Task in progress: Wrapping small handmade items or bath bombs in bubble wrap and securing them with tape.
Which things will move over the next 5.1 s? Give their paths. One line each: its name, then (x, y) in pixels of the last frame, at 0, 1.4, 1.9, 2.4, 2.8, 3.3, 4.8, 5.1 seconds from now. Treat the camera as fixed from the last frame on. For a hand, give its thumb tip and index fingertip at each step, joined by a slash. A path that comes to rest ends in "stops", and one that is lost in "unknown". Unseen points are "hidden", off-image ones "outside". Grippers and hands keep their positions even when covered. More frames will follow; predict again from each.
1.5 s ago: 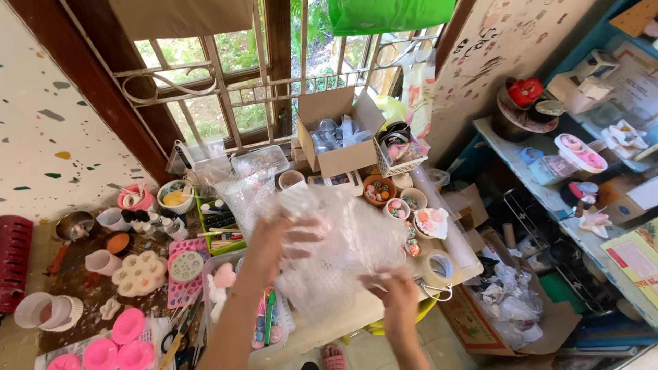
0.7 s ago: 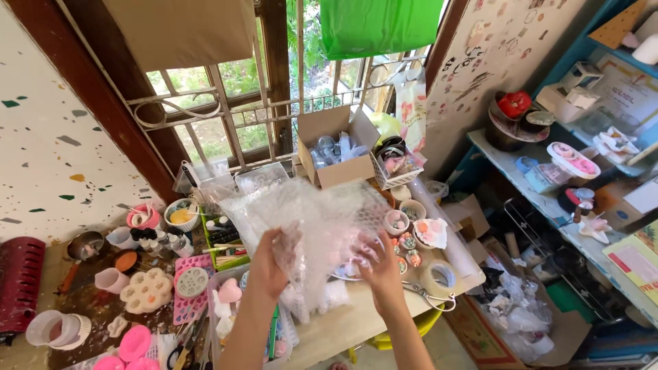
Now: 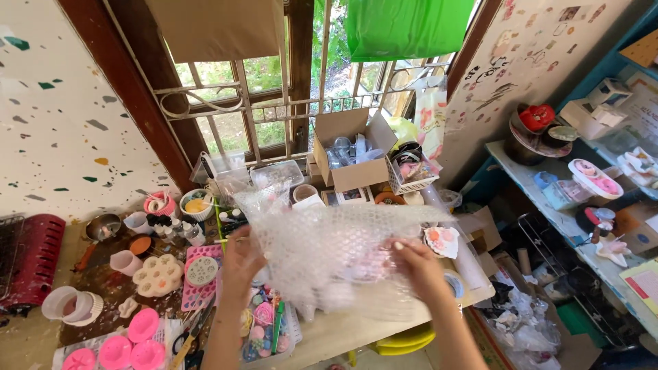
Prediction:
bubble wrap sheet: (334, 252) (485, 302) (453, 269) (433, 262) (383, 297) (376, 283) (358, 248) (352, 257)
small cream pot with orange and green succulent: hidden hidden hidden hidden hidden hidden (418, 259) (365, 276)
left hand: (262, 257)/(247, 232) (364, 278)/(372, 271) (371, 210)/(372, 207) (349, 238)/(356, 214) (347, 293)/(375, 283) (348, 273)/(379, 269) (347, 263)/(346, 231) (344, 278)/(345, 246)
right hand: (402, 246)/(394, 244) (557, 291)/(551, 254) (581, 277)/(572, 267) (529, 266)/(553, 222) (453, 263)/(446, 215) (428, 238)/(415, 201) (422, 274)/(418, 227) (369, 298)/(356, 254)

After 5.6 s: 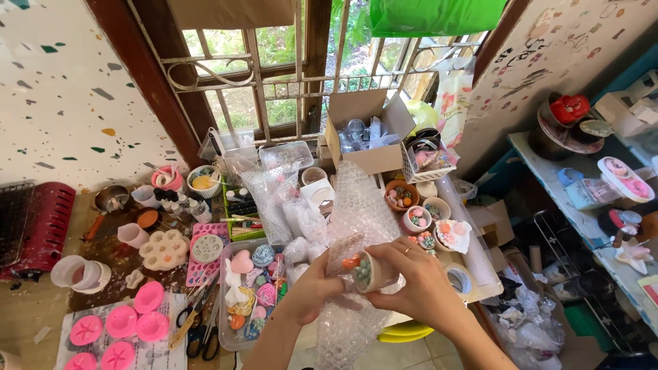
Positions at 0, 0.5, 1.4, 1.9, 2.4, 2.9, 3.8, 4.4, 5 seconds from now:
bubble wrap sheet: (355, 257) (348, 263) (377, 280) (363, 306) (377, 276) (364, 271) (361, 284) (355, 277) (368, 285)
small cream pot with orange and green succulent: (372, 272) (361, 267) (362, 313) (359, 292) (373, 317) (383, 316) (370, 297) (369, 295) (366, 307)
left hand: (348, 279)/(351, 244) (361, 293)/(353, 244) (347, 348)/(368, 284) (360, 317)/(367, 277) (327, 300)/(357, 271) (344, 264)/(355, 260) (351, 300)/(360, 265) (341, 280)/(358, 267) (353, 339)/(368, 286)
right hand: (371, 295)/(369, 251) (366, 295)/(362, 251) (482, 200)/(418, 189) (412, 270)/(407, 245) (373, 337)/(376, 293) (376, 344)/(387, 296) (369, 317)/(374, 277) (366, 319)/(371, 275) (398, 239)/(371, 200)

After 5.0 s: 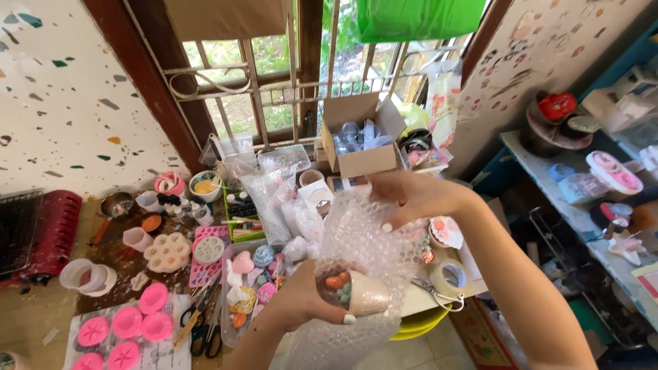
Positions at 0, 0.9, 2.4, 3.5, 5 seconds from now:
bubble wrap sheet: (360, 272) (345, 298) (355, 283) (362, 301) (351, 309)
left hand: (345, 321)/(360, 274) (344, 279)/(349, 245) (349, 288)/(354, 260) (357, 312)/(355, 252) (350, 319)/(358, 267)
right hand: (387, 228)/(362, 193) (369, 290)/(364, 283) (384, 287)/(375, 272) (365, 298)/(359, 253) (382, 325)/(365, 265)

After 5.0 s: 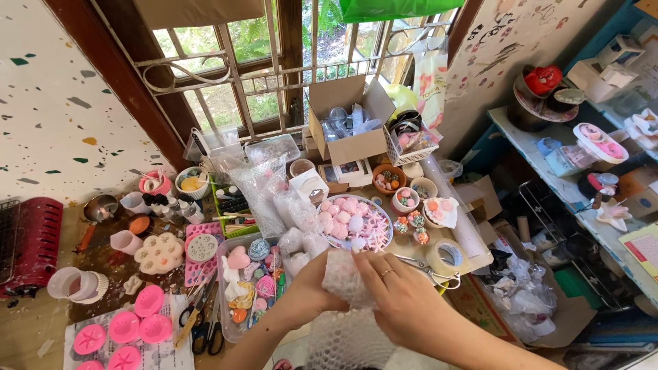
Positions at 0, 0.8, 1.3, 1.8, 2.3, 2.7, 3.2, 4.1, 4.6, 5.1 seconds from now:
bubble wrap sheet: (347, 298) (351, 301) (343, 287) (345, 263) (350, 244) (343, 242) (350, 256) (356, 238) (353, 254) (339, 258)
left hand: (347, 308)/(352, 255) (346, 309)/(343, 250) (346, 305)/(331, 225) (332, 268)/(320, 230) (333, 264)/(336, 253) (361, 280)/(339, 259) (352, 291)/(329, 239) (349, 262)/(349, 245) (338, 247)/(323, 218) (352, 275)/(350, 247)
right hand: (380, 312)/(359, 254) (368, 310)/(365, 254) (359, 318)/(359, 242) (365, 278)/(363, 233) (352, 263)/(365, 227) (334, 271)/(370, 229) (377, 288)/(398, 232) (361, 243)/(355, 240) (364, 233)/(363, 233) (346, 243)/(353, 224)

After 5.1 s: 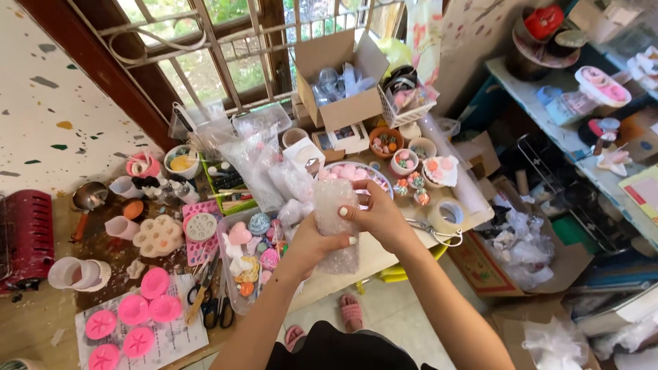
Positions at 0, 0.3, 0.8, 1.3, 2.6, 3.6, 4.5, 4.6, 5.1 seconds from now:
bubble wrap sheet: (336, 224) (336, 240) (320, 232) (310, 233) (362, 230) (389, 212) (376, 209) (379, 214) (367, 234)
left hand: (351, 240)/(346, 212) (351, 254)/(345, 227) (335, 249)/(327, 228) (328, 244)/(319, 224) (389, 251)/(367, 217) (404, 260)/(376, 203) (358, 235)/(376, 250) (370, 244)/(348, 229) (368, 207)/(366, 203)
right hand: (342, 208)/(348, 188) (355, 222)/(351, 208) (384, 272)/(368, 270) (389, 269)/(388, 274) (402, 208)/(398, 203) (389, 238)/(389, 195) (397, 226)/(407, 204) (395, 225)/(403, 204) (383, 203)/(389, 214)

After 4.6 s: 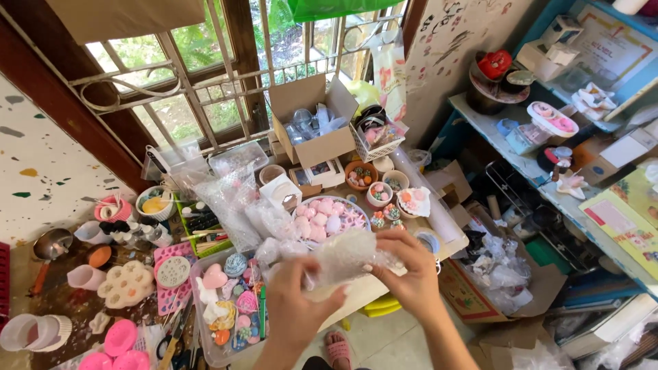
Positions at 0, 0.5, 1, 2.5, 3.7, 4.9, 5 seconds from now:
bubble wrap sheet: (352, 257) (343, 277) (331, 286) (270, 309) (286, 301) (351, 293) (351, 293)
left hand: (345, 287)/(324, 273) (342, 249)/(342, 244) (316, 263)/(322, 266) (249, 285)/(257, 287) (268, 280)/(275, 282) (342, 259)/(352, 269) (352, 267)/(354, 269)
right hand: (367, 268)/(374, 246) (356, 244)/(363, 255) (386, 269)/(376, 269) (357, 305)/(352, 301) (363, 334)/(367, 324) (377, 270)/(403, 216) (377, 267)/(405, 216)

